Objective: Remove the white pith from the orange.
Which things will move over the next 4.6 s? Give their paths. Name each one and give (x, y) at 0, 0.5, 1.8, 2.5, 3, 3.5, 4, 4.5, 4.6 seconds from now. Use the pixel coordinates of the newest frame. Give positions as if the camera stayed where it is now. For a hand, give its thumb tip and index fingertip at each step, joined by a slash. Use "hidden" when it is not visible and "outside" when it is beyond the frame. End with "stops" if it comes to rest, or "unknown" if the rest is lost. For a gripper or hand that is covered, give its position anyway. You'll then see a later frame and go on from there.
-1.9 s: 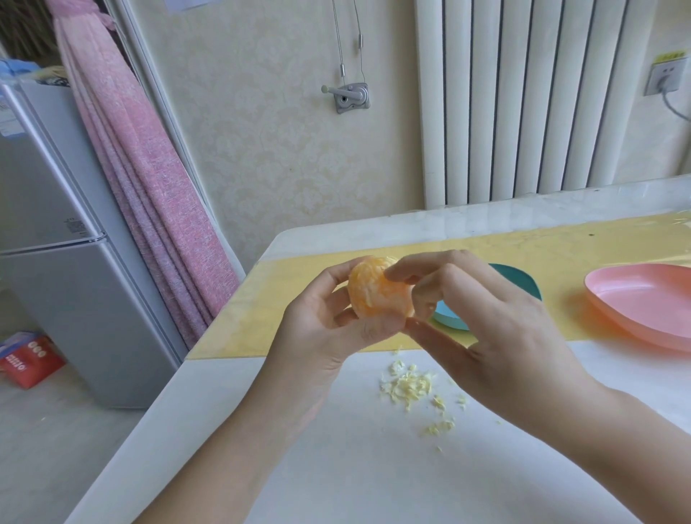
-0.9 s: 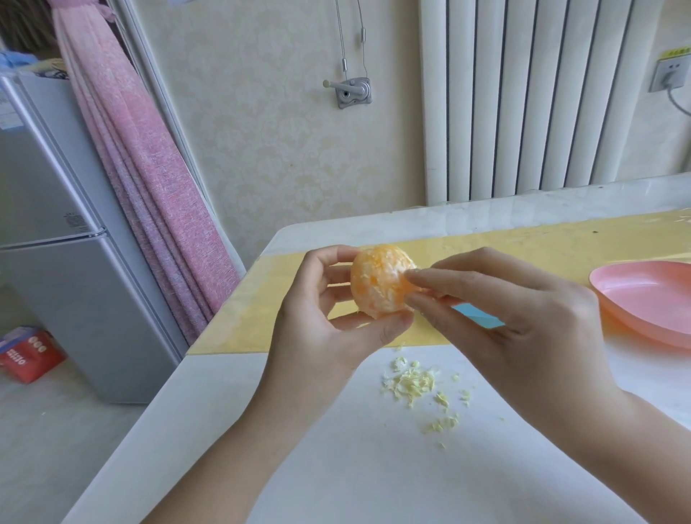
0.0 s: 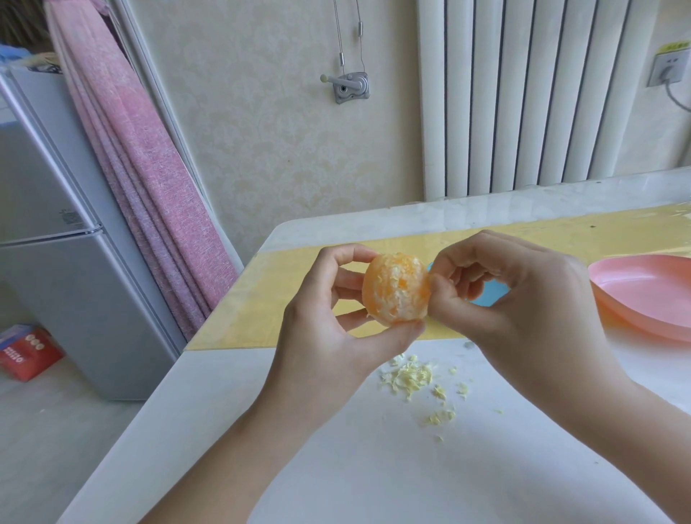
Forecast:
peeled orange: (395, 288) (382, 271) (382, 285) (379, 280) (379, 278) (382, 275) stops
left hand: (431, 336)/(393, 261) (398, 311)/(379, 255) (414, 306)/(382, 277) (406, 300)/(375, 266) (406, 300)/(378, 265) (400, 295)/(382, 263) (402, 290)/(384, 265) (405, 297)/(384, 260) (403, 295)/(384, 258)
right hand: (435, 290)/(436, 292) (460, 252)/(444, 276) (408, 295)/(437, 306) (411, 289)/(428, 301) (409, 289)/(426, 301) (411, 289)/(425, 299) (411, 287)/(423, 290) (414, 284)/(443, 304) (418, 287)/(445, 306)

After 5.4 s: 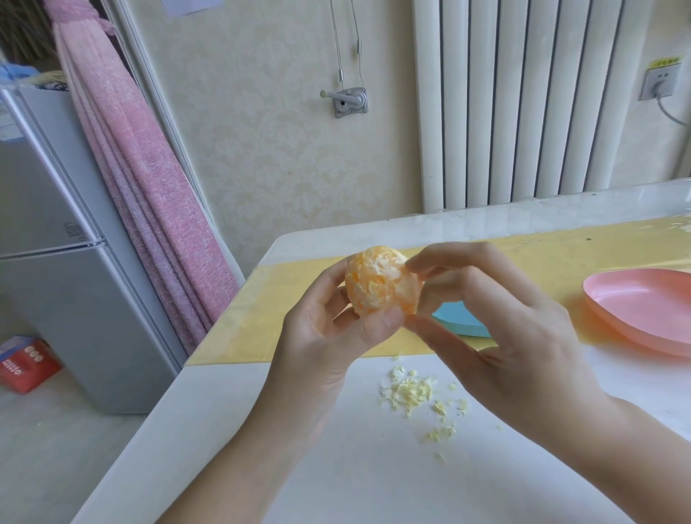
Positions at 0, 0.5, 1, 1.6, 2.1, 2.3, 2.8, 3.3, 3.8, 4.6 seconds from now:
peeled orange: (382, 282) (380, 288) (379, 288) (381, 287) (378, 286) (378, 287) (377, 288) (380, 287) (382, 300) (357, 295)
left hand: (402, 319)/(390, 264) (406, 316)/(399, 274) (402, 313)/(399, 274) (396, 304)/(403, 271) (403, 308)/(401, 271) (397, 306)/(400, 272) (395, 305)/(396, 271) (400, 310)/(398, 273) (404, 317)/(407, 288) (355, 287)/(372, 282)
right hand: (415, 301)/(426, 304) (411, 306)/(417, 320) (415, 306)/(412, 317) (429, 304)/(409, 313) (424, 301)/(419, 318) (427, 305)/(416, 323) (423, 304)/(414, 315) (423, 301)/(420, 316) (414, 322)/(419, 325) (406, 341)/(422, 340)

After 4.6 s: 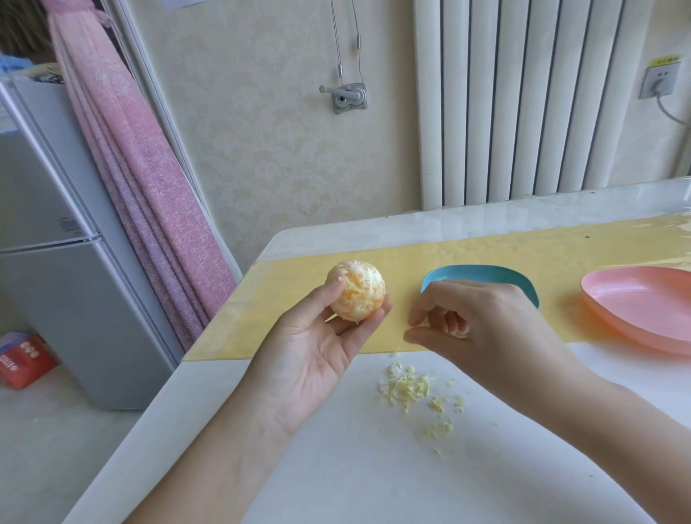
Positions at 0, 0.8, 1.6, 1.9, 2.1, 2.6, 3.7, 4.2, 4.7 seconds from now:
peeled orange: (355, 291) (363, 294) (363, 286) (368, 287) (373, 289) (394, 298) (399, 317) (397, 297) (389, 290)
left hand: (353, 283)/(370, 278) (376, 336)/(377, 258) (371, 335)/(372, 264) (342, 311)/(382, 281) (340, 303)/(380, 284) (367, 298)/(405, 285) (409, 318)/(418, 306) (392, 309)/(411, 284) (385, 316)/(398, 280)
right hand: (404, 337)/(421, 336) (408, 338)/(404, 339) (414, 300)/(414, 312) (430, 279)/(416, 275) (424, 280)/(411, 262) (443, 269)/(414, 257) (438, 275)/(443, 294) (426, 274)/(426, 271) (417, 297)/(451, 305)

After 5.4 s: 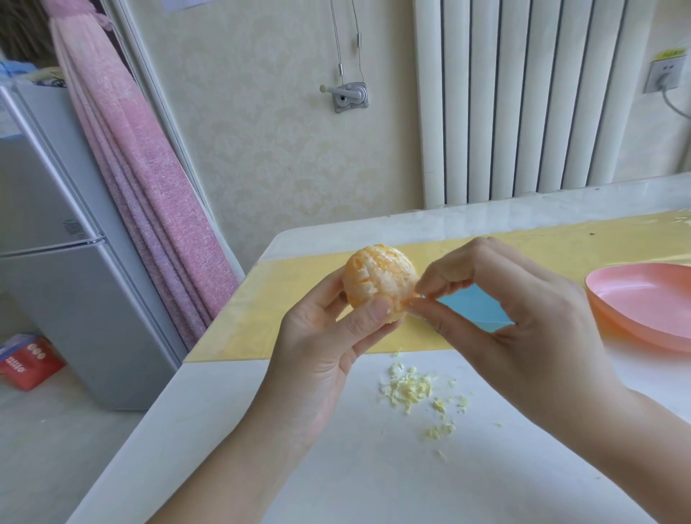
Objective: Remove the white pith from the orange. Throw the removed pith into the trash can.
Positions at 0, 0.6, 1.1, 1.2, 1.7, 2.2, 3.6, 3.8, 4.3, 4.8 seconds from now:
peeled orange: (380, 282) (336, 294) (362, 264) (390, 243) (480, 277) stops
left hand: (402, 313)/(395, 271) (332, 288)/(346, 291) (374, 268)/(367, 262) (405, 251)/(384, 236) (499, 295)/(476, 252) (336, 336)/(340, 309) (321, 431)/(337, 401) (322, 436)/(342, 402) (325, 434)/(340, 403) (329, 444)/(345, 412)
right hand: (414, 294)/(426, 291) (437, 319)/(430, 327) (550, 266)/(522, 271) (560, 259)/(547, 276) (569, 256)/(584, 288) (396, 349)/(385, 306) outside/(361, 460) (478, 475)/(418, 425) (476, 383)/(439, 372) outside

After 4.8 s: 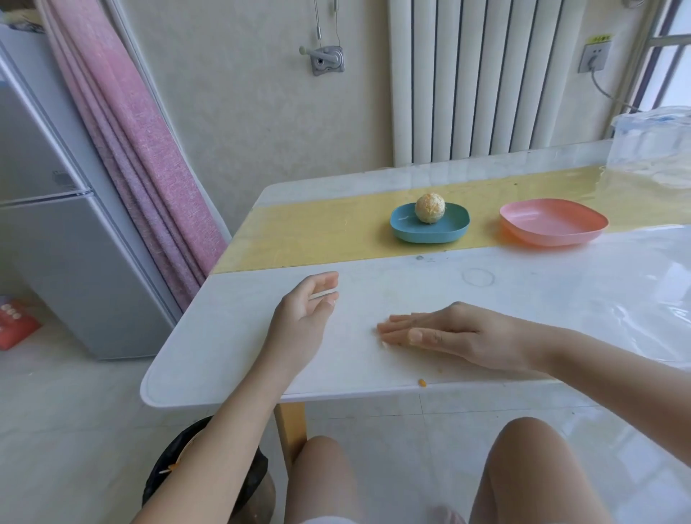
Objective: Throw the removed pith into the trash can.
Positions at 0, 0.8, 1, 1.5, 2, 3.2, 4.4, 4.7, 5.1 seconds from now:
pile of white pith scraps: hidden hidden hidden (405, 403) (401, 409) (391, 411) (383, 411) (378, 412) (378, 413)
left hand: (331, 295)/(341, 276) (414, 399)/(463, 430) (417, 385)/(465, 407) (421, 390)/(459, 392) (421, 396)/(456, 394) (410, 401)/(452, 404) (402, 397)/(442, 400) (399, 401)/(439, 404) (396, 406)/(437, 413)
right hand: (410, 340)/(380, 340) (387, 349)/(381, 308) (385, 377)/(359, 354) (409, 329)/(397, 297) (421, 366)/(388, 340) (443, 339)/(419, 301) (413, 351)/(390, 322) (383, 368)/(358, 331) (405, 335)/(384, 310)

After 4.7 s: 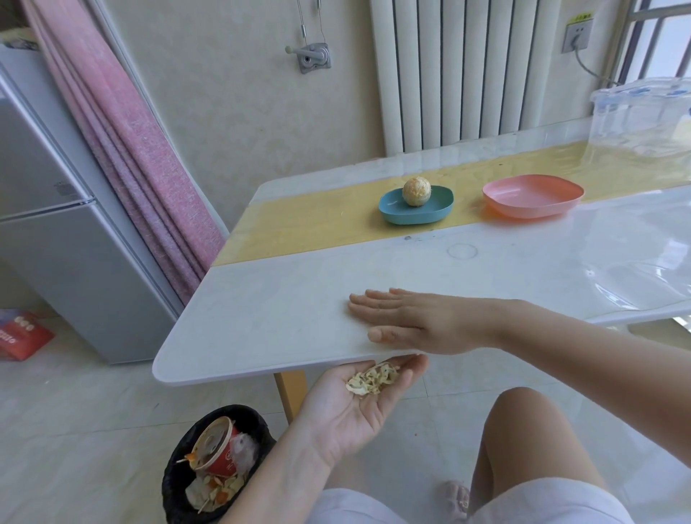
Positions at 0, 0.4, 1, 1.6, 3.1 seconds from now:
pile of white pith scraps: (373, 378) (372, 379) (364, 381) (316, 395) (206, 482)
left hand: (387, 361)/(424, 363) (384, 366)/(423, 370) (376, 366)/(413, 370) (325, 380)/(351, 373) (158, 419)/(161, 404)
right hand: (372, 334)/(349, 305) (391, 303)/(372, 283) (387, 346)/(364, 307) (299, 349)/(349, 342) (208, 298)/(218, 275)

